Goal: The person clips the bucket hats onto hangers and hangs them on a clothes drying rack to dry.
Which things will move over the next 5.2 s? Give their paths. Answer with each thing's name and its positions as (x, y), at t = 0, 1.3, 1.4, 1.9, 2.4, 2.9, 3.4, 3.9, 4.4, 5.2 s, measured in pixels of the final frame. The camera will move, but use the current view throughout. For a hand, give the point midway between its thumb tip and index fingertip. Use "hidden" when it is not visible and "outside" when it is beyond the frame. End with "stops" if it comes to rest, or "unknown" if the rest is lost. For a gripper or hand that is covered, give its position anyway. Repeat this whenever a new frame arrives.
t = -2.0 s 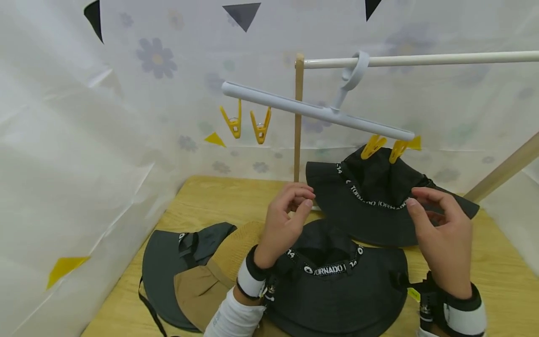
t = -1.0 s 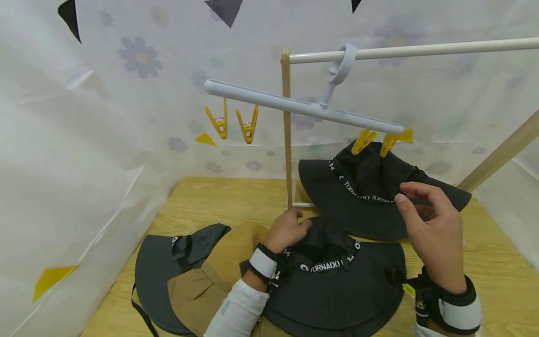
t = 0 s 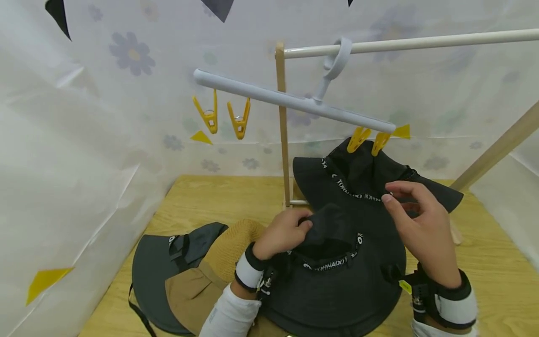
black bucket hat with white lettering: (332, 268) (335, 266) (336, 265) (349, 264) (344, 269) (336, 266) (330, 267) stops
left hand: (317, 224) (314, 214) (314, 211) (334, 217) (330, 217) (325, 215) (320, 215) stops
right hand: (388, 192) (355, 209) (356, 211) (365, 208) (363, 210) (355, 207) (349, 202) (359, 181) (363, 153) (351, 146)

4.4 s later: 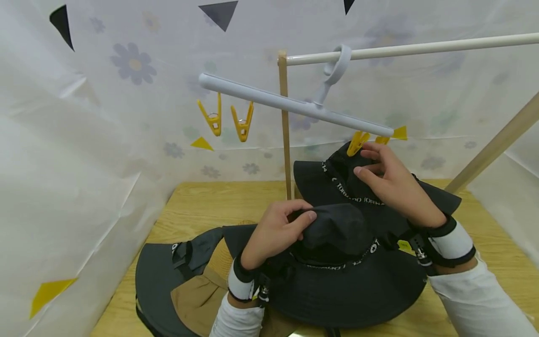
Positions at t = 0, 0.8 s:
right hand: (363, 155) (351, 149)

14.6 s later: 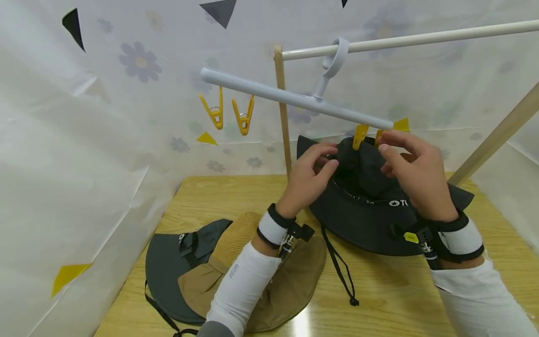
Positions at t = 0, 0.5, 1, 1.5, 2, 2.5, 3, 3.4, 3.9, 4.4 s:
tan bucket hat with knitted crown: (257, 271) (257, 271) (257, 271) (257, 271) (257, 271) (258, 268) (267, 266) (274, 267) (281, 269) (298, 267)
left hand: (339, 156) (286, 186) (251, 191) (241, 196) (243, 208) (244, 214) (253, 214) (267, 217) (268, 218) (276, 215)
right hand: (383, 141) (356, 163) (317, 185) (310, 193) (300, 201) (305, 198) (305, 200) (292, 208) (303, 226) (315, 221)

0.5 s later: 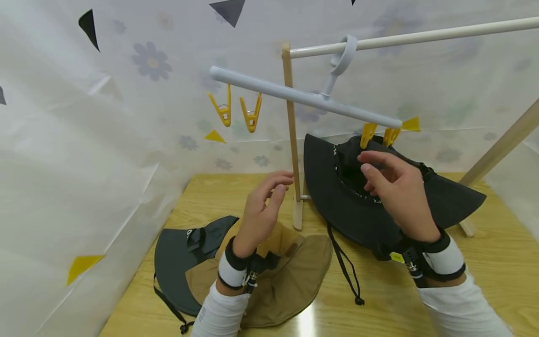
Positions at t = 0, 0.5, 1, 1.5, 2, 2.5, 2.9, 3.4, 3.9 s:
tan bucket hat with knitted crown: (268, 273) (268, 273) (268, 273) (268, 273) (264, 264) (273, 262) (279, 263) (286, 266) (303, 264)
left hand: (292, 183) (258, 189) (248, 194) (250, 205) (251, 211) (259, 211) (273, 214) (274, 215) (282, 213)
right hand: (363, 162) (324, 184) (316, 191) (307, 199) (311, 196) (311, 198) (298, 206) (309, 224) (321, 219)

